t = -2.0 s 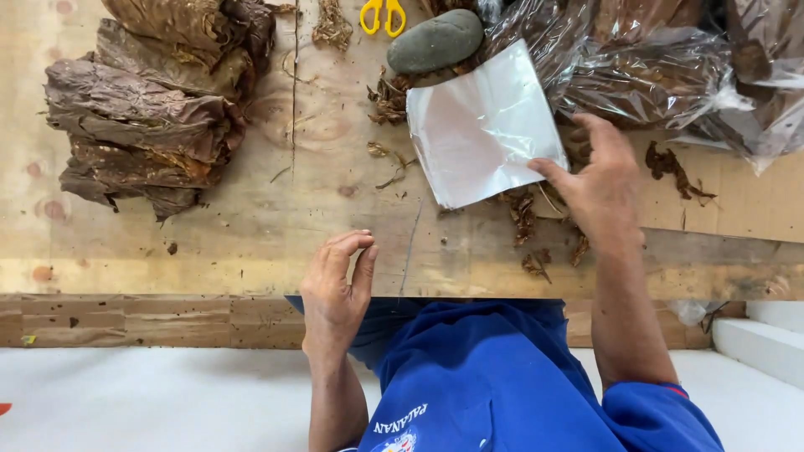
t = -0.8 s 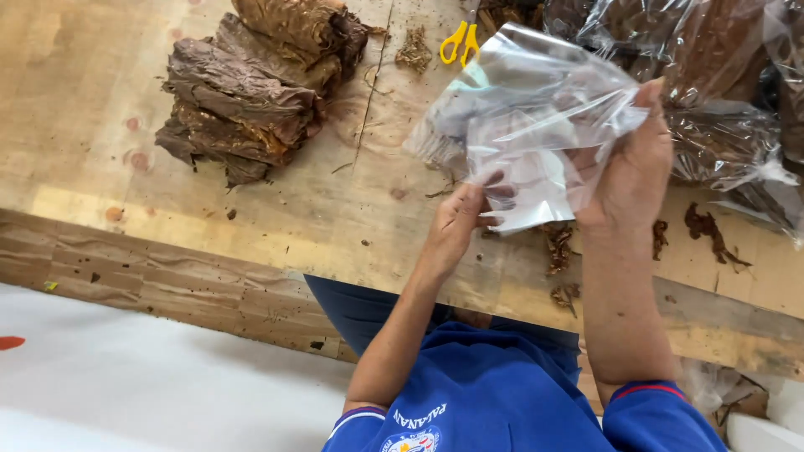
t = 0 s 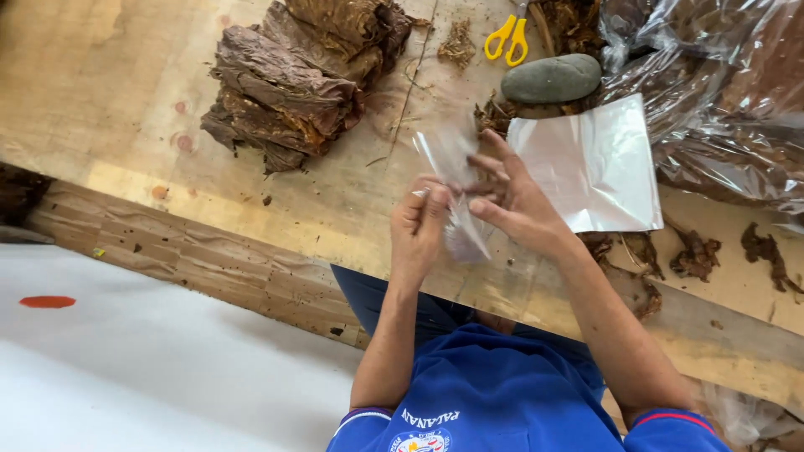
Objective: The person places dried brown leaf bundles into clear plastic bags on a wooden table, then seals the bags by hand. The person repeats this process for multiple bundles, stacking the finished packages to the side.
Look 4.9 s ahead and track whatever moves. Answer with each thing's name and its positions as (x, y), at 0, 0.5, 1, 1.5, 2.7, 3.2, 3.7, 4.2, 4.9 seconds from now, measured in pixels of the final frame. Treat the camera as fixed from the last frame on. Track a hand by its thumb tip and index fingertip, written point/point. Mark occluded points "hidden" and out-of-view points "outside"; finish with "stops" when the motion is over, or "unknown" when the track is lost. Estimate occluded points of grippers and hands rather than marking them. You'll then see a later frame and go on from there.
clear plastic bag: (455, 195) (381, 252) (400, 232) (419, 196) (466, 205) (458, 193) (456, 195) (466, 206) (489, 270)
left hand: (440, 188)/(454, 209) (329, 251)/(359, 212) (255, 248)/(273, 262) (306, 190)/(311, 170) (544, 195)/(528, 191) (530, 229)/(521, 210) (521, 222)/(515, 219) (452, 195)/(461, 199) (482, 232)/(488, 227)
right hand: (465, 208)/(488, 129) (455, 192)/(445, 143) (499, 247)/(493, 212) (523, 208)/(526, 217) (559, 207)/(553, 220) (529, 213)/(532, 212) (544, 221)/(535, 225) (585, 202)/(563, 202) (555, 215)/(551, 220)

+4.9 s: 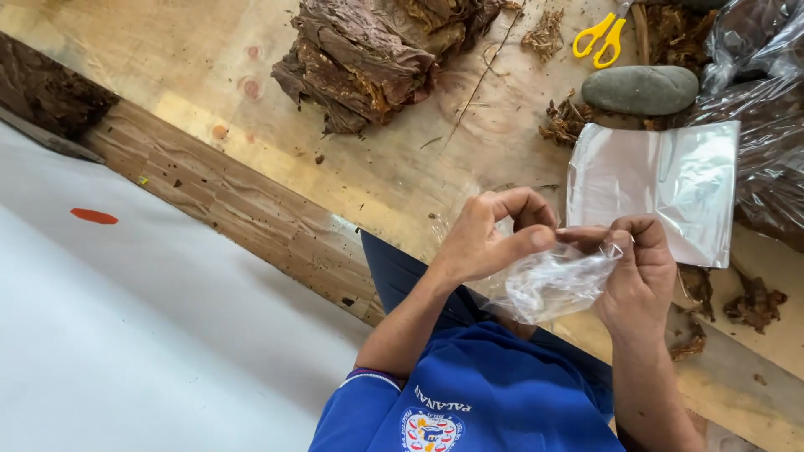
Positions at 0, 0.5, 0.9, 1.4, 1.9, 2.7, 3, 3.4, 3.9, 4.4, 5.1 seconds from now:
clear plastic bag: (540, 274) (563, 229) (534, 174) (539, 186) (542, 185) (591, 216) (648, 217) (660, 176) (576, 135) (638, 116) (622, 133)
dark brown dried leaf bundle: (364, 50) (364, 50) (364, 50) (364, 50) (364, 50) (364, 50) (364, 50) outside (411, 54) (485, 138) (523, 198)
left hand: (551, 234)/(550, 230) (545, 219)/(542, 211) (575, 216)/(571, 204) (565, 250)/(547, 218) (509, 189)/(513, 187) (501, 162)/(484, 138) (423, 100)/(410, 20) (355, 39)/outside (308, 111)/(309, 97) (399, 170)/(407, 155) (480, 250)/(472, 183)
right hand: (620, 233)/(614, 238) (619, 227)/(644, 225) (605, 219)/(587, 201) (562, 220)/(589, 203) (551, 266)/(566, 227) (641, 240)/(653, 226) (690, 254)/(732, 236) (659, 199)/(670, 176) (570, 151)/(591, 118) (607, 164)/(656, 76) (588, 200)/(581, 130)

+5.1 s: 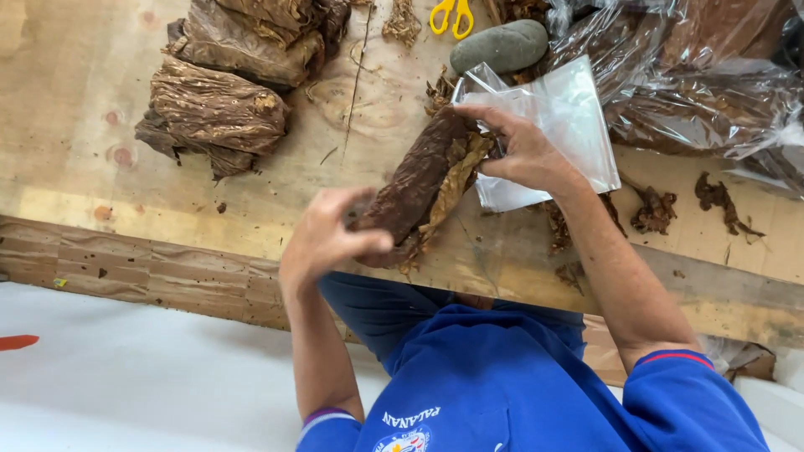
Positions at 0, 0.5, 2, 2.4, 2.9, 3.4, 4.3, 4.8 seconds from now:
clear plastic bag: (490, 98) (502, 98) (493, 67) (469, 109) (468, 112) (482, 99) (447, 95) (462, 93)
dark brown dried leaf bundle: (425, 186) (416, 189) (362, 158) (361, 161) (408, 194) (392, 188) (407, 210) (446, 179)
left hand: (401, 249)/(377, 185) (440, 184)/(437, 143) (347, 144)/(337, 126) (334, 174)/(326, 164) (406, 235)/(316, 167) (408, 189)/(396, 147) (422, 178)/(398, 135) (429, 162)/(389, 120)
right hand: (484, 168)/(454, 106) (495, 167)/(464, 101) (481, 63)/(484, 54) (457, 116)/(443, 118) (469, 111)/(460, 120) (500, 86)/(487, 85) (459, 130)/(450, 115) (417, 175)/(405, 174)

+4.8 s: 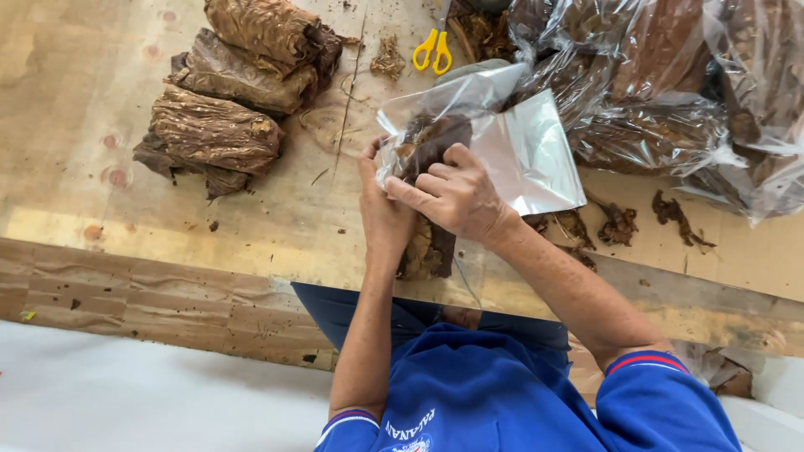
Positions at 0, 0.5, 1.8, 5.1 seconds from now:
clear plastic bag: (442, 116) (401, 150) (421, 170) (405, 172)
dark brown dried leaf bundle: (430, 195) (408, 194) (436, 201) (384, 183)
left hand: (414, 179)/(377, 141) (383, 176)/(361, 161) (427, 266)/(417, 262) unknown
right hand: (404, 188)/(393, 187) (429, 225)/(442, 216) (452, 211)/(476, 213) (407, 174)/(419, 91)

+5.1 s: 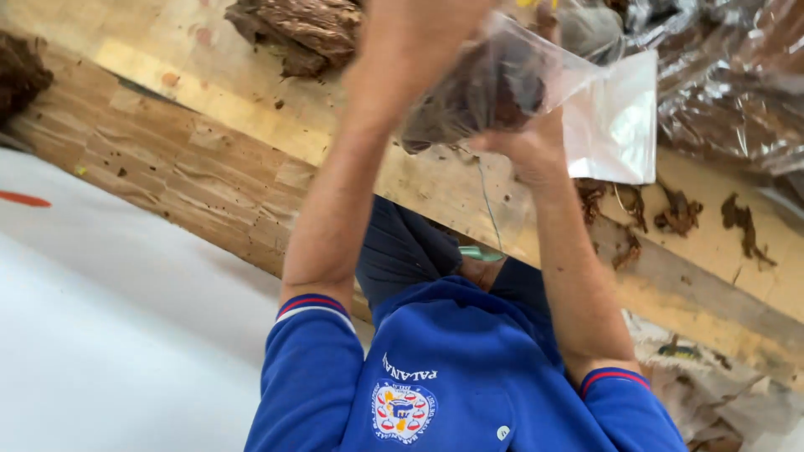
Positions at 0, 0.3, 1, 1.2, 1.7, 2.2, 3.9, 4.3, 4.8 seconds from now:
clear plastic bag: (502, 88) (503, 66) (475, 73) (476, 71) (507, 33) (484, 67) (494, 107) (454, 75) (486, 88)
dark brown dried leaf bundle: (477, 94) (489, 80) (460, 81) (464, 79) (490, 42) (481, 79) (494, 112) (458, 79) (478, 98)
right hand: (506, 89)/(547, 4) (577, 30)/(555, 24) (552, 50)/(540, 40) (556, 58)/(540, 50) outside (522, 10)/(507, 19) (519, 6)/(512, 26) (538, 142)/(511, 136) (476, 120)/outside

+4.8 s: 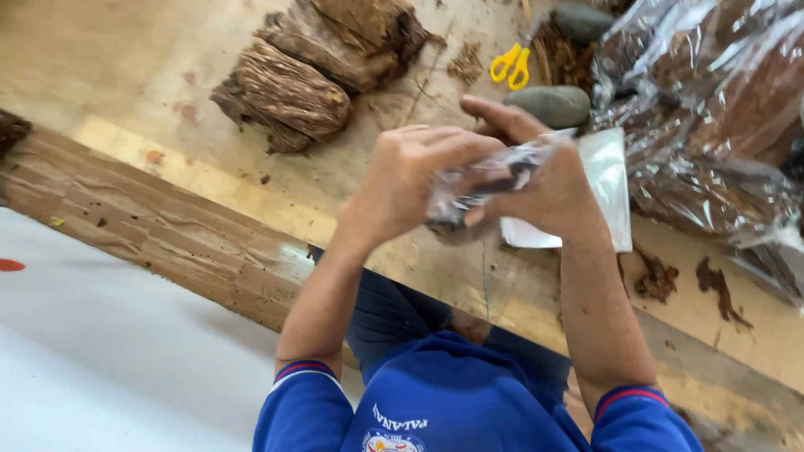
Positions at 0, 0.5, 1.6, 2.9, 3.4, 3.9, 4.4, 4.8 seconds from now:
clear plastic bag: (475, 195) (512, 218) (487, 169) (492, 230) (469, 203) (463, 176) (466, 169) (454, 162)
dark brown dried leaf bundle: (467, 203) (488, 228) (482, 184) (488, 238) (467, 208) (462, 185) (459, 180) (453, 181)
left hand: (502, 211)/(497, 150) (543, 175)/(566, 168) (485, 180)/(498, 93) (476, 197)/(471, 200) (459, 132)/(464, 138) (462, 152)/(448, 144) (460, 150)/(468, 135) (460, 150)/(467, 136)
right hand: (467, 222)/(470, 101) (491, 214)/(507, 189) (505, 152)/(490, 147) (555, 187)/(540, 185) (489, 192)/(484, 177) (473, 151)/(469, 136) (483, 143)/(486, 140) (468, 155)/(479, 146)

